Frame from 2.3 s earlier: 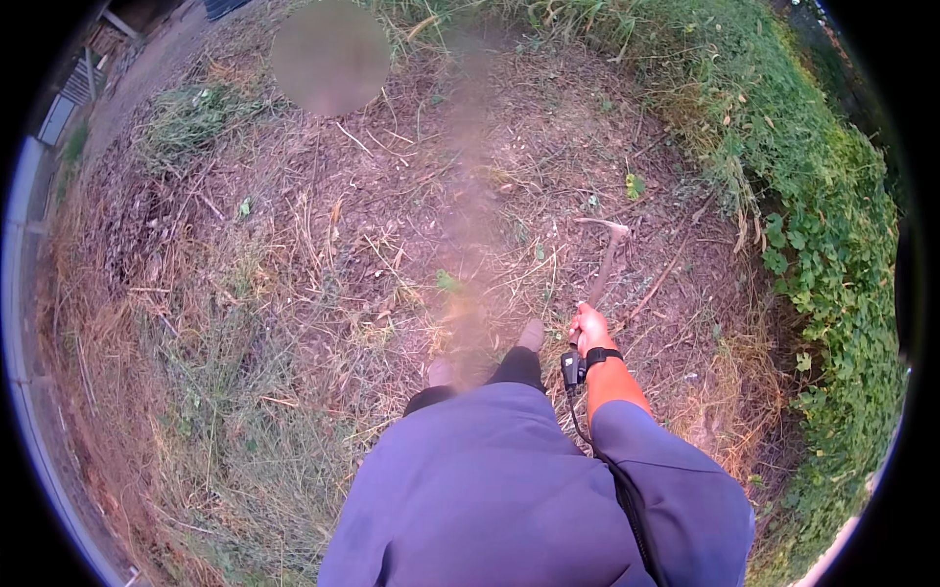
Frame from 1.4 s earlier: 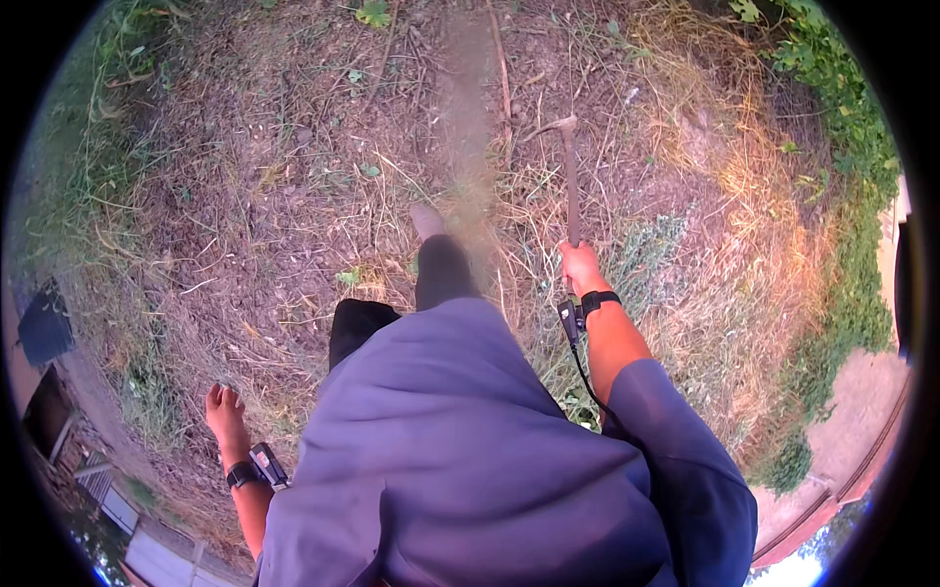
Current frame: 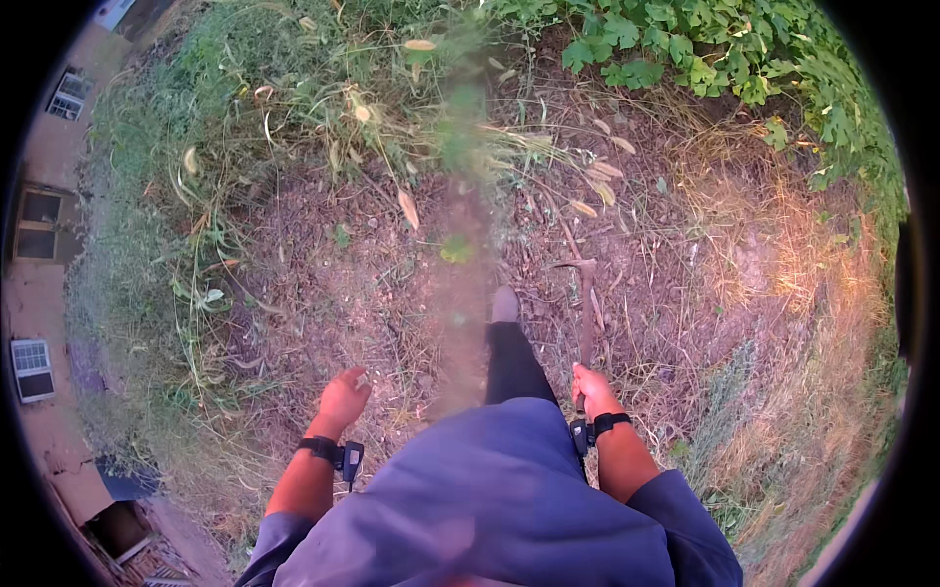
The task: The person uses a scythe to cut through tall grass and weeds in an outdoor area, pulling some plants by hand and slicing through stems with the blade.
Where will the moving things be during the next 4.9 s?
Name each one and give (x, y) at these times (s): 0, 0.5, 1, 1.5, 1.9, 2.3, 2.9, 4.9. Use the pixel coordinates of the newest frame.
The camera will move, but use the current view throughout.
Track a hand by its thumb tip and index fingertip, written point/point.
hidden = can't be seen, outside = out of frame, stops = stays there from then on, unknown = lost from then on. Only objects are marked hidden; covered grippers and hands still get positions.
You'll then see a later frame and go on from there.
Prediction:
wooden-handled sickle: (587, 316) (557, 259) (495, 224) (483, 157) (395, 90) (377, 110) (460, 137) (456, 119)
bunch of tall grass and weeds: (374, 125) (374, 125) (449, 102) (359, 69) (350, 91) (344, 90) (334, 114) (326, 140)
left hand: (368, 386)/(360, 368) (462, 264)/(475, 252) (460, 129)/(476, 123) (363, 71)/(366, 54) (351, 89)/(368, 63) (350, 82)/(365, 52) (329, 97)/(328, 83) (310, 135)/(309, 130)
right hand: (575, 361)/(577, 373) (540, 308)/(545, 318) (462, 251)/(460, 260) (444, 175)/(443, 183) (374, 134)/(379, 140) (372, 162)/(379, 164) (453, 173)/(461, 180) (436, 138)/(435, 145)

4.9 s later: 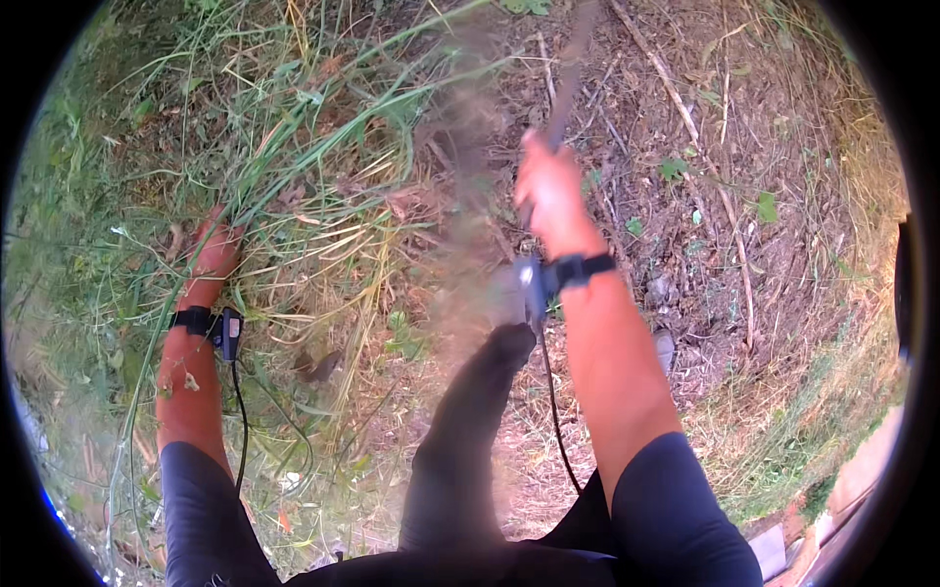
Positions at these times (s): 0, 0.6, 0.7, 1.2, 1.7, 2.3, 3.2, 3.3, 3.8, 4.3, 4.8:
wooden-handled sickle: (570, 76) (620, 107) (671, 81) (560, 166) (725, 265) (483, 107) (595, 225) (603, 232) (426, 215) (610, 316) (802, 391)
bunch of tall grass and weeds: (272, 183) (270, 200) (271, 198) (283, 246) (284, 304) (277, 306) (310, 337) (322, 332) (289, 351) (339, 364) (462, 429)
left hand: (237, 227)/(228, 211) (244, 237)/(229, 222) (248, 235)/(235, 219) (259, 279)/(250, 278) (283, 372)/(269, 366) (256, 368)/(243, 363) (295, 396)/(281, 380) (309, 395)/(298, 378) (266, 393)/(258, 374) (292, 406)/(292, 385) (372, 462)/(357, 453)
right hand: (534, 142)/(536, 161) (575, 196)/(575, 210) (603, 118)/(604, 135) (531, 274)/(533, 280) (680, 375)/(684, 383) (517, 202)/(526, 201) (658, 327)/(666, 320) (672, 330)/(684, 327) (482, 273)/(492, 271) (680, 419)/(694, 416) (814, 488)/(820, 482)

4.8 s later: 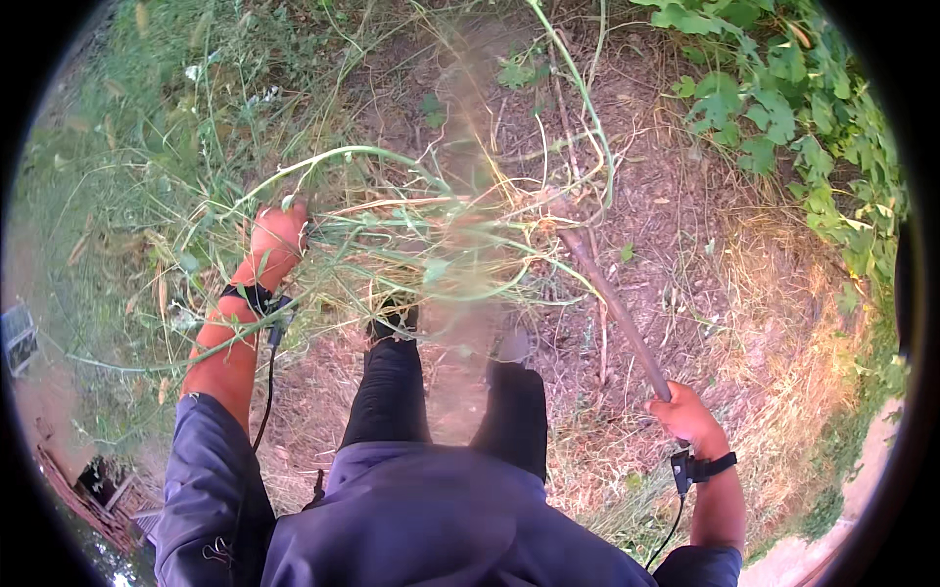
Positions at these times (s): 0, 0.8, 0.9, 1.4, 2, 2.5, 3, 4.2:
wooden-handled sickle: (605, 293) (668, 515) (658, 536) outside outside outside (578, 578) (644, 486)
bunch of tall grass and weeds: (360, 242) (461, 405) (473, 417) (563, 504) outside (632, 535) (632, 535) hidden
left hand: (296, 236)/(293, 223) (394, 423)/(390, 410) (403, 441)/(395, 427) (496, 524)/(503, 519) outside outside/(546, 582) outside/(472, 576) (429, 543)/(416, 521)
right hand: (648, 405)/(655, 406) (655, 578)/(662, 574) (644, 586)/(651, 583) outside outside outside outside (613, 519)/(611, 522)

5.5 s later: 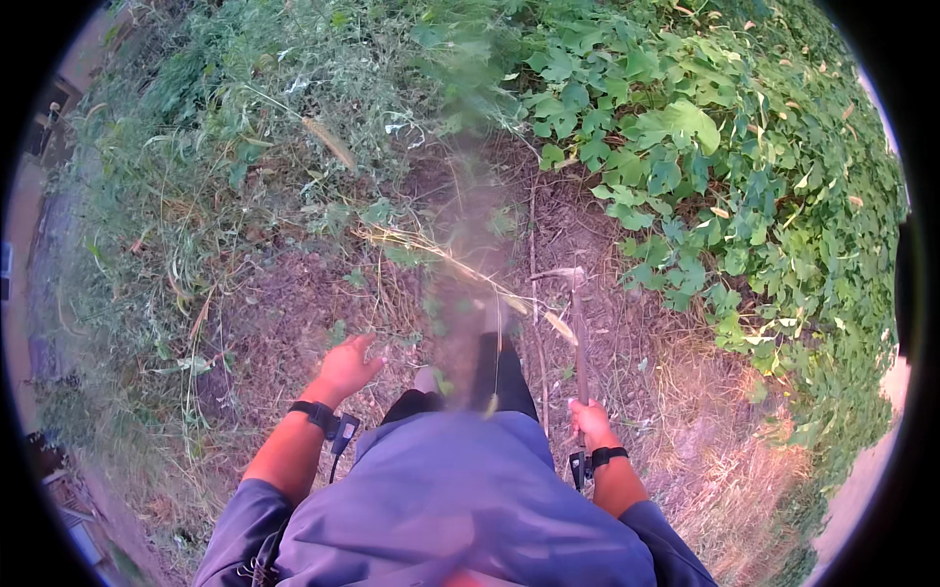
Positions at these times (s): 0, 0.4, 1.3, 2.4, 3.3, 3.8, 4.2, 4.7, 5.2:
wooden-handled sickle: (580, 338) (571, 256) (549, 216) (552, 189) (584, 224) (603, 158) (632, 191) (603, 143) (637, 212)
long thin leafy vine: hidden hidden hidden (483, 173) (514, 171) (533, 158) (541, 136) (543, 140) (571, 172)
left hand: (380, 361)/(369, 334) (468, 265)/(476, 227) (396, 206)/(411, 193) (370, 257)/(361, 227) (508, 172)/(500, 173) (513, 173)/(505, 176) (516, 152)/(506, 158) (520, 168)/(510, 174) (540, 178)/(529, 183)
right hand: (569, 400)/(576, 404) (582, 311)/(587, 317) (548, 265)/(554, 272) (547, 230)/(548, 236) (599, 283)/(601, 290) (598, 213)/(603, 220) (635, 263)/(641, 269) (600, 205)/(607, 210) (619, 281)/(623, 291)

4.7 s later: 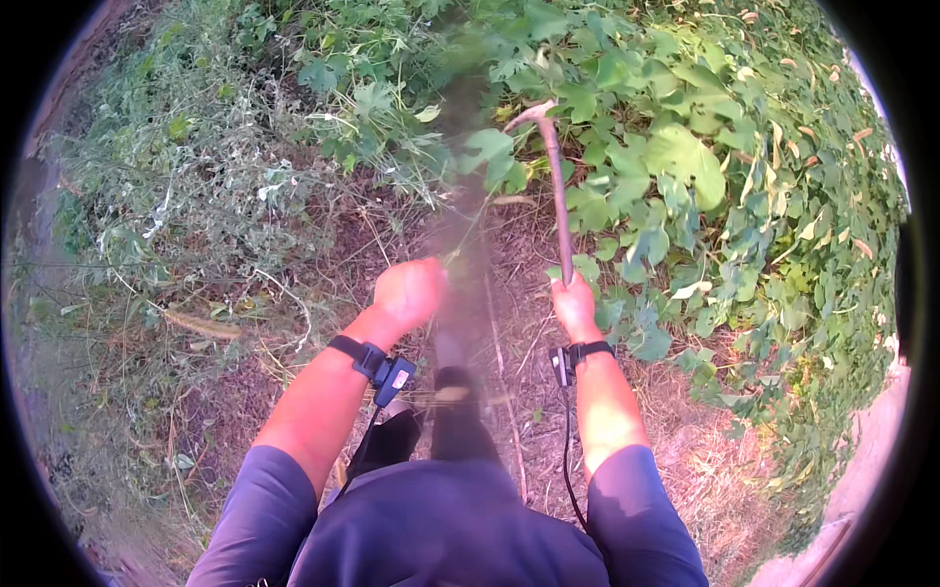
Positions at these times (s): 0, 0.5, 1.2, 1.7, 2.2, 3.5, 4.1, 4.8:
wooden-handled sickle: (558, 195) (601, 292) (579, 193) (481, 248) (491, 371) (579, 552) (586, 574) (594, 586)
long thin leafy vine: (473, 223) (511, 273) (139, 281) (120, 353) (100, 434) (340, 552) outside outside
left hand: (442, 280)/(431, 286) (467, 296)/(456, 299) unknown
right hand: (555, 281)/(564, 283) (576, 383)/(581, 388) (553, 352)/(565, 360) (486, 384)/(501, 388) (505, 462)/(518, 462) (572, 571)/(576, 572) (581, 586)/(586, 585) outside

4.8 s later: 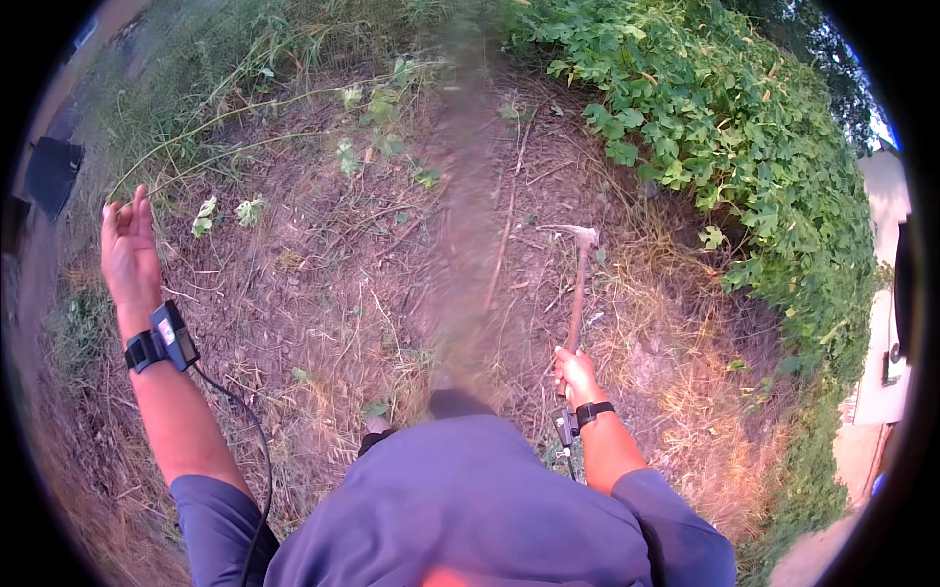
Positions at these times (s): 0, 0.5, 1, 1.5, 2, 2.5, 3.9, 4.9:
wooden-handled sickle: (579, 293) (454, 283) (431, 264) (553, 297) (545, 209) (556, 119) (595, 2) (584, 21)
right hand: (557, 348)/(562, 356) (445, 334)/(446, 339) (433, 326)/(441, 326) (534, 336)/(536, 342) (525, 241)/(528, 248) (536, 144)/(539, 149) (584, 12)/(585, 19) (591, 27)/(593, 32)

